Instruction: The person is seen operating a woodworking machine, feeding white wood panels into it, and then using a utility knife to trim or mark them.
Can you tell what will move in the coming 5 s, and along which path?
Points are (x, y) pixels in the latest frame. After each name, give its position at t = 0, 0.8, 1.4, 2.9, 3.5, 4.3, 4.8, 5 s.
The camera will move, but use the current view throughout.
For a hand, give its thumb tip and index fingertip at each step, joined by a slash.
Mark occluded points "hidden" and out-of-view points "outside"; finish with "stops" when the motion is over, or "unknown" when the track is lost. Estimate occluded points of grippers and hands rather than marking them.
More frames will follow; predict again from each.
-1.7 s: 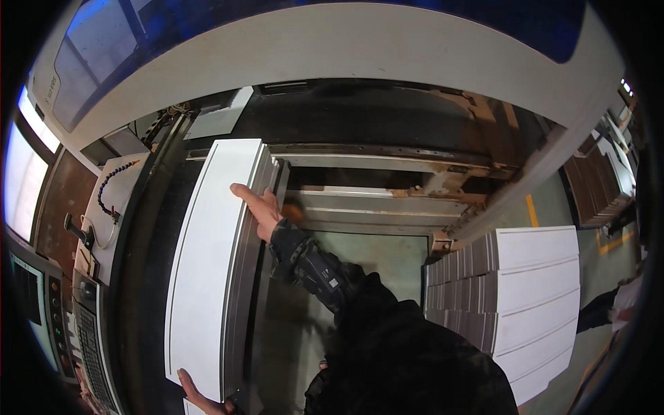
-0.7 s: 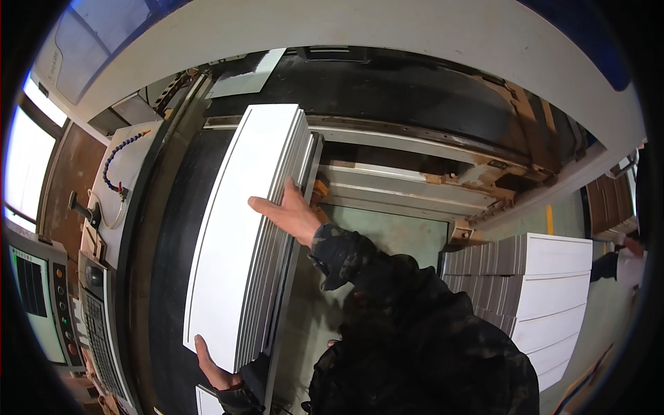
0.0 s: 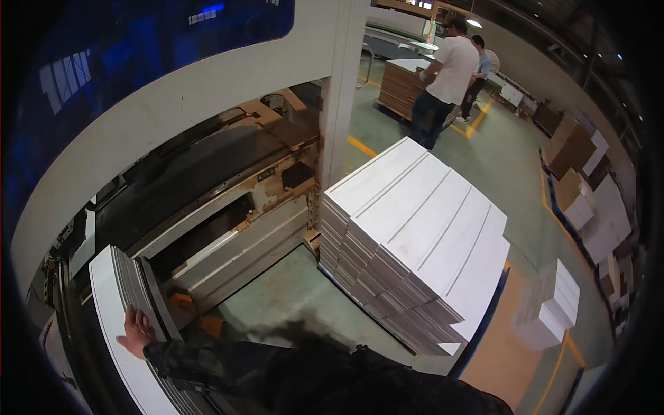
white grooved wood panel: (117, 332) (145, 363) (146, 356) (131, 340) (125, 333) (123, 328) (123, 324) (122, 330)
left hand: outside outside outside (165, 368)/(159, 374) (164, 364)/(161, 370) outside (188, 397)/(192, 403) (174, 384)/(177, 390)
right hand: (122, 331)/(133, 299) (127, 330)/(137, 303) (123, 320)/(141, 300) (125, 317)/(140, 292) (122, 323)/(137, 297) stops

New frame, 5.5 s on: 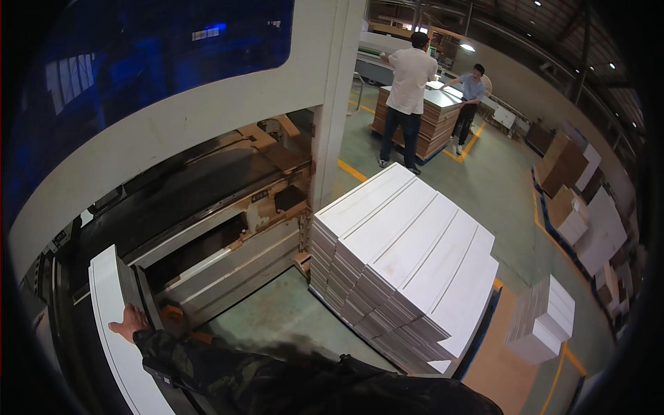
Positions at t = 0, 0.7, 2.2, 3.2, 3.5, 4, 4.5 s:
white grooved wood panel: (115, 335) (116, 335) (135, 359) (138, 360) (139, 361) (148, 351) (144, 345)
left hand: (148, 364)/(150, 370) (141, 349)/(142, 354) outside outside outside outside outside
right hand: (113, 326)/(132, 300) (114, 321)/(129, 299) (115, 325)/(121, 315) (115, 325)/(130, 307) (120, 321)/(126, 312) (117, 315)/(121, 305) (117, 312)/(121, 304)

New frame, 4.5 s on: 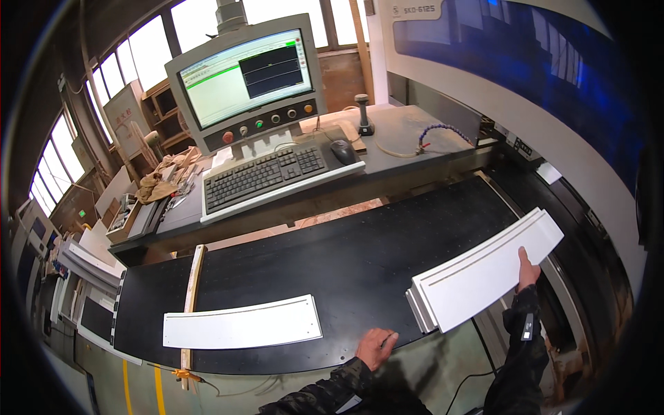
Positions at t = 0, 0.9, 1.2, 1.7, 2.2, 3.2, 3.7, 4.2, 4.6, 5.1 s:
white grooved wood panel: (495, 273) (509, 286) (508, 286) (502, 283) (504, 285) (486, 277) (489, 281) (495, 273) (495, 285) (499, 280)
white grooved wood panel: hidden hidden hidden hidden hidden (440, 192) (430, 199) (440, 193) (394, 213) (280, 319)
left hand: (396, 337)/(394, 333) (299, 359)/(281, 342) (300, 359)/(281, 343) (299, 356)/(281, 341) (298, 357)/(281, 341) (274, 329)/(268, 300) (402, 231)/(391, 202) (411, 219)/(399, 201) (341, 249)/(332, 207) (218, 364)/(206, 333)
right hand: (523, 249)/(524, 249) (530, 252)/(523, 254) (531, 252)/(521, 253) (528, 251)/(517, 249) (531, 253)/(522, 255) (523, 248)/(524, 248) (523, 257)/(528, 255) (526, 253)/(531, 253) (530, 256)/(531, 255) (534, 256)/(531, 261)

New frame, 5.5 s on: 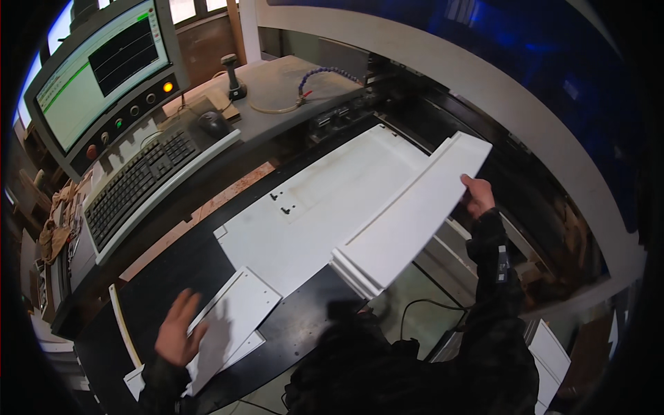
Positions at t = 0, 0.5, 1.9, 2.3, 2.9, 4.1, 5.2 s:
white grooved wood panel: (420, 213) (368, 140) (332, 146) (342, 145) (338, 142) (365, 186) (365, 186)
white grooved wood panel: (226, 327) (226, 327) (226, 327) (226, 327) (226, 327) (201, 347) (179, 367)
left hand: (205, 328)/(196, 297) (340, 234)/(327, 202) (344, 205)/(329, 185) (349, 202)/(334, 182) (307, 204)/(294, 187) outside outside/(163, 411)
right hand: (462, 174)/(459, 176) (391, 129)/(390, 127) (351, 140)/(362, 149) (358, 140)/(364, 144) (354, 140)/(360, 146) (246, 294)/(260, 276) (221, 354)/(223, 336)

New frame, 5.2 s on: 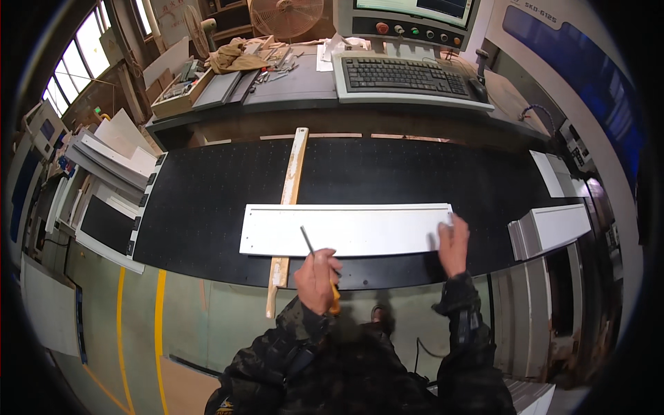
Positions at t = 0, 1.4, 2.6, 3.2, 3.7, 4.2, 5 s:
yellow air blow gun: (328, 285) (347, 243) (464, 273) (278, 292) (271, 299) stops
left hand: (320, 253)/(335, 253) (355, 267)/(348, 243) (348, 264)/(345, 245) (249, 256)/(240, 240) (253, 237)/(250, 226) (253, 245)/(250, 231) (263, 256)/(248, 242)
right hand: (443, 231)/(450, 219) (350, 257)/(357, 247) (466, 280)/(464, 291) (274, 303)/(273, 286) (404, 267)/(423, 245) (442, 253)/(453, 240) (443, 256)/(460, 242)

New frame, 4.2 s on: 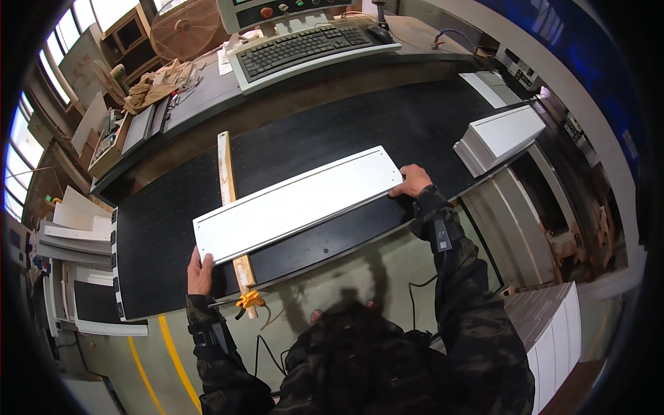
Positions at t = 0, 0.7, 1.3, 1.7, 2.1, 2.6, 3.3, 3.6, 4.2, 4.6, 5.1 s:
left hand: (213, 255)/(207, 243) (226, 261)/(208, 254) (220, 262)/(208, 251) (171, 272)/(161, 261) (266, 288)/(248, 270) (461, 212)/(455, 185) (446, 207)/(446, 184) (445, 207)/(445, 183) (449, 206)/(445, 180) stops
right hand: (393, 195)/(400, 179) (395, 197)/(408, 178) (392, 199)/(404, 182) (426, 193)/(430, 189) (514, 184)/(508, 188) (526, 141)/(524, 151) (519, 127)/(524, 143) (522, 135)/(522, 144) (523, 129)/(529, 147) (520, 129)/(523, 144) (518, 127)/(519, 137)

